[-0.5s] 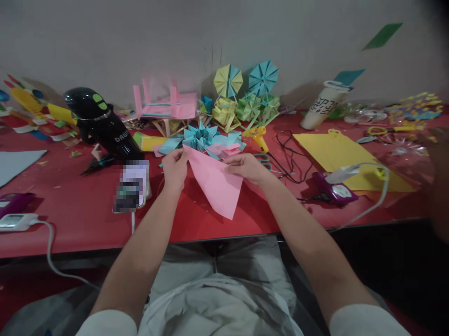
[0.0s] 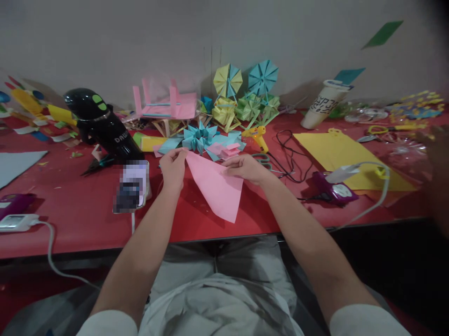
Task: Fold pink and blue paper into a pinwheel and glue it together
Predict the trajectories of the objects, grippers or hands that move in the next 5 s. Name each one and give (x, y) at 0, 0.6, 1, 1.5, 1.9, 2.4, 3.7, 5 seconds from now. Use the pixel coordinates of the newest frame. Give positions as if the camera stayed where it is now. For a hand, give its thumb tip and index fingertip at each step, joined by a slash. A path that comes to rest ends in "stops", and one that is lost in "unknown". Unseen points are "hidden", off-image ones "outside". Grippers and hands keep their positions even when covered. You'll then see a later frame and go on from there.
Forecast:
pink folded paper sheet: (219, 185) (219, 182) (217, 184) (218, 189) (218, 188) (216, 186) (215, 188) (217, 175)
left hand: (187, 151)/(187, 150) (189, 145)/(189, 151) (197, 153)/(194, 158) (193, 154)/(191, 154) (191, 152)/(190, 152) (187, 150)/(186, 149) (184, 148)/(185, 149) (200, 153)/(199, 160)
right hand: (221, 174)/(219, 168) (223, 173)/(221, 166) (222, 174)/(220, 167) (223, 180)/(220, 171) (222, 178)/(220, 171) (220, 175)/(218, 168) (220, 175)/(218, 169) (224, 167)/(223, 160)

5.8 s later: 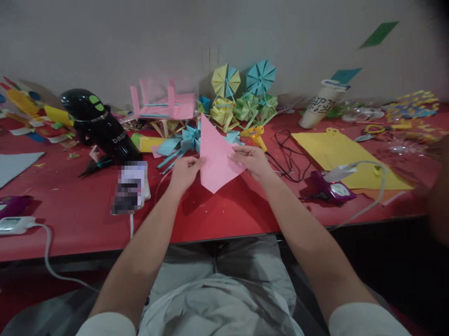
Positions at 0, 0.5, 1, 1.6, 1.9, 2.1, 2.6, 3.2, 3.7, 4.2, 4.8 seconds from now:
pink folded paper sheet: (217, 159) (219, 157) (222, 154) (221, 154) (220, 162) (218, 170) (216, 185) (204, 182) (205, 172) (213, 167) (214, 163)
left hand: (208, 160)/(203, 168) (204, 163)/(204, 165) (208, 165)/(207, 169) (202, 166)/(203, 168) (200, 164)/(201, 167) (198, 165)/(199, 168) (202, 170)/(207, 173) (196, 168)/(201, 170) (189, 163)/(192, 165) (192, 158)/(198, 157) (196, 160)/(191, 151)
right hand: (227, 157)/(227, 150) (230, 152)/(231, 147) (233, 151)/(234, 145) (233, 152)/(234, 146) (226, 166)/(229, 157) (227, 161)/(228, 152) (221, 167)/(216, 167) (232, 164)/(229, 166) (241, 148)/(240, 154) (235, 146)/(226, 148) (224, 161)/(223, 148)

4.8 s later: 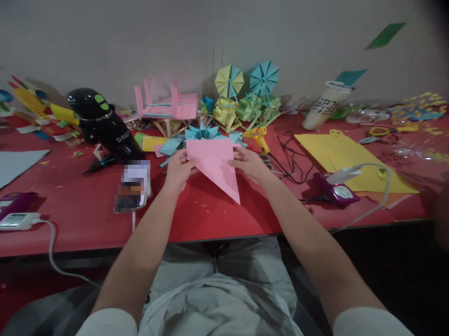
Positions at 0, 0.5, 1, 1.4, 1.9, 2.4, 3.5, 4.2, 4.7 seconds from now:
pink folded paper sheet: (216, 163) (225, 171) (225, 185) (212, 161) (218, 172) (217, 173) (216, 177) (214, 178) (213, 177)
left hand: (199, 160)/(194, 151) (196, 159)/(201, 159) (221, 178)/(220, 174) (207, 162)/(205, 159) (214, 165)/(211, 161) (217, 165)/(212, 159) (215, 164)/(210, 162) (213, 163)/(211, 160) (210, 161)/(208, 158)
right hand: (226, 161)/(225, 149) (231, 160)/(231, 158) (225, 170)/(220, 167) (235, 148)/(230, 153) (223, 163)/(223, 161) (220, 161)/(220, 160) (216, 167)/(218, 167) (215, 167)/(216, 171) (213, 167)/(216, 171)

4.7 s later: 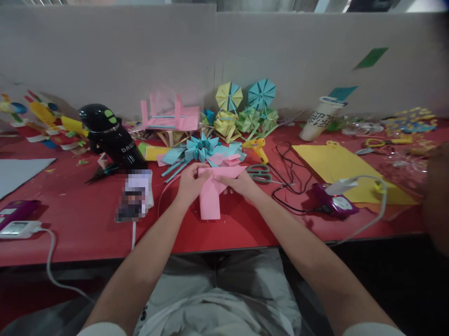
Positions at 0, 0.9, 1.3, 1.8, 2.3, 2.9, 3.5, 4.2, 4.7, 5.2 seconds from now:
pink folded paper sheet: (213, 187) (217, 182) (220, 178) (222, 172) (226, 165) (228, 162) (220, 184) (229, 199) (217, 193) (216, 186)
left hand: (211, 171)/(209, 168) (206, 164)/(206, 164) (212, 166)/(211, 172) (216, 170)/(213, 176) (217, 172)/(216, 176) (210, 173)/(210, 175) (199, 177)/(202, 177) (215, 184)/(217, 186) (200, 177)/(204, 179) (197, 173)/(200, 176)
right hand: (214, 177)/(217, 181) (220, 173)/(219, 175) (224, 170)/(225, 174) (227, 165)/(228, 170) (233, 159)/(234, 165) (235, 157)/(237, 162) (229, 169)/(226, 166) (220, 185)/(220, 187) (226, 181)/(226, 184) (231, 172)/(229, 173)

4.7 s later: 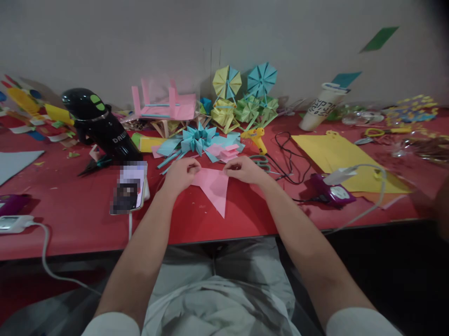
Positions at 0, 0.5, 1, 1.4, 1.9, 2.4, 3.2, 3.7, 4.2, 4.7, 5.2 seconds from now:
pink folded paper sheet: (214, 185) (213, 177) (220, 184) (219, 182) (225, 175) (224, 156) (211, 180) (214, 178) (214, 184) stops
left hand: (197, 168)/(201, 170) (194, 165)/(196, 167) (207, 169)/(209, 171) (203, 170)/(202, 171) (195, 169)/(195, 170) (196, 163)/(198, 162) (204, 176)/(216, 156) (201, 172)/(209, 168) (204, 179)/(208, 172) (204, 175)/(211, 166) (205, 173)/(211, 165)
right hand: (223, 172)/(224, 175) (228, 162)/(226, 164) (218, 168)/(215, 171) (218, 167)/(215, 170) (227, 162)/(223, 163) (237, 149)/(236, 149) (214, 168)/(218, 161) (224, 162)/(227, 167) (224, 172)/(222, 159) (223, 166)/(220, 156) (222, 168)/(218, 163)

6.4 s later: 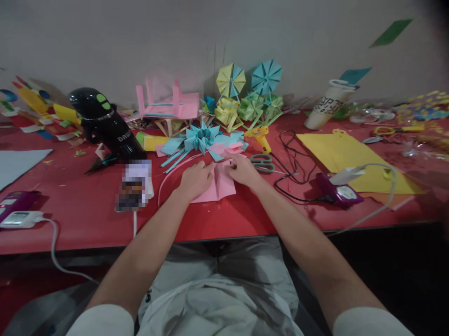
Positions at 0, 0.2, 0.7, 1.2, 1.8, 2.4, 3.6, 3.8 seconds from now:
left hand: (210, 172)/(213, 163) (210, 172)/(213, 163) (210, 172)/(213, 163) (209, 172)/(213, 162) (207, 169)/(207, 154) (208, 170)/(209, 174) (207, 172)/(208, 169) (207, 173)/(207, 168)

